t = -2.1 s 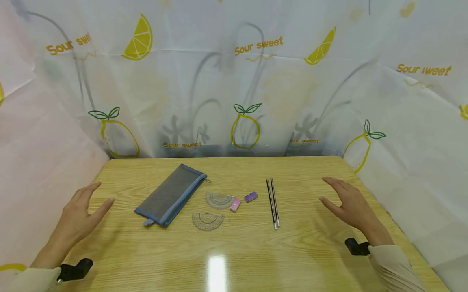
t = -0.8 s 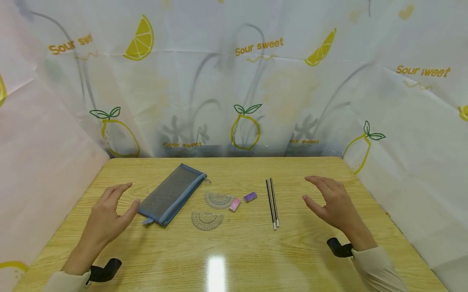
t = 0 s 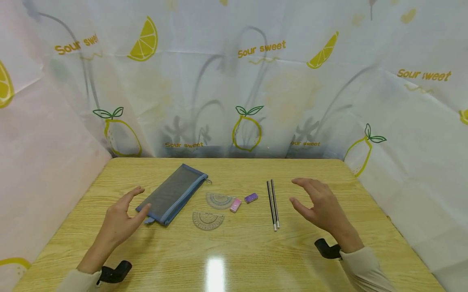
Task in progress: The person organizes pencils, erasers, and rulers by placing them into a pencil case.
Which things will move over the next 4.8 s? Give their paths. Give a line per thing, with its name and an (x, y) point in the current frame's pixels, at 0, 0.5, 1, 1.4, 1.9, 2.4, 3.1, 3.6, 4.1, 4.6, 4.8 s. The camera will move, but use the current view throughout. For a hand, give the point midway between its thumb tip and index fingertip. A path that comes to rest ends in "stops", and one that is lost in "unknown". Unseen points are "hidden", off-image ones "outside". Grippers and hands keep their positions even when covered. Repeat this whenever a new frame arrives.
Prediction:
left hand: (142, 198) (147, 202) (152, 205) (154, 207) (157, 207) (161, 206) (164, 208) (168, 210) stops
right hand: (288, 191) (277, 194) (267, 198) (257, 202) (245, 210) (238, 214) (226, 217) (218, 219) (213, 219) stops

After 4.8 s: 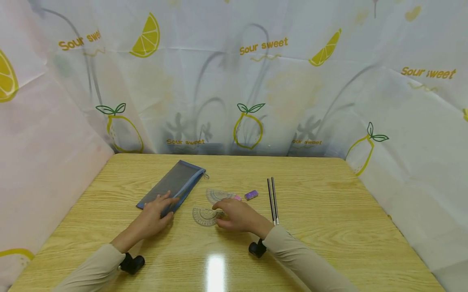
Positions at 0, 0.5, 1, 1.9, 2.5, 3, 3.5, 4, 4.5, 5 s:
left hand: (171, 207) (169, 203) (166, 199) (162, 198) stops
right hand: (210, 216) (208, 216) (207, 217) (201, 218) (199, 218) (199, 218) (202, 219) (203, 221) (202, 219) (202, 218)

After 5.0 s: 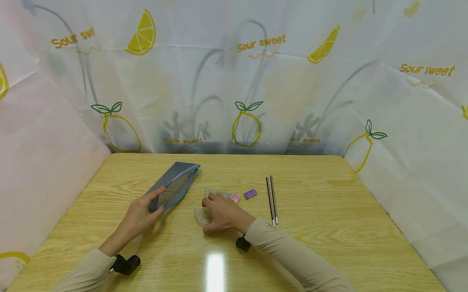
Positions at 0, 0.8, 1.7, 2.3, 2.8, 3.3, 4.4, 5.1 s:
clear plastic protractor: (205, 216) (205, 214) (203, 207) (200, 202) (195, 198) (190, 198) (179, 197) (175, 197)
right hand: (200, 218) (201, 216) (197, 208) (194, 204) (190, 200) (184, 200) (173, 200) (169, 198)

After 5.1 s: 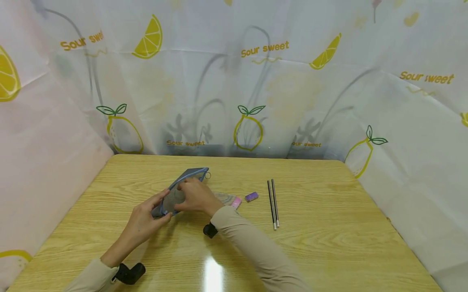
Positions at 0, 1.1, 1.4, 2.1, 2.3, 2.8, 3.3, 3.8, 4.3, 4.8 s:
right hand: (171, 199) (172, 204) (171, 204) (171, 203) (173, 202) (174, 201) (177, 199) (181, 197) (185, 196) (186, 195)

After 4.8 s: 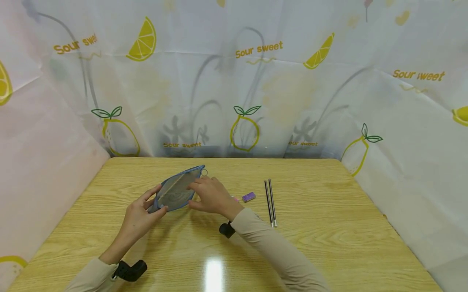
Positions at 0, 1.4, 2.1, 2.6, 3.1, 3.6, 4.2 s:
right hand: (183, 197) (198, 192) (206, 194) (210, 196) (212, 197) stops

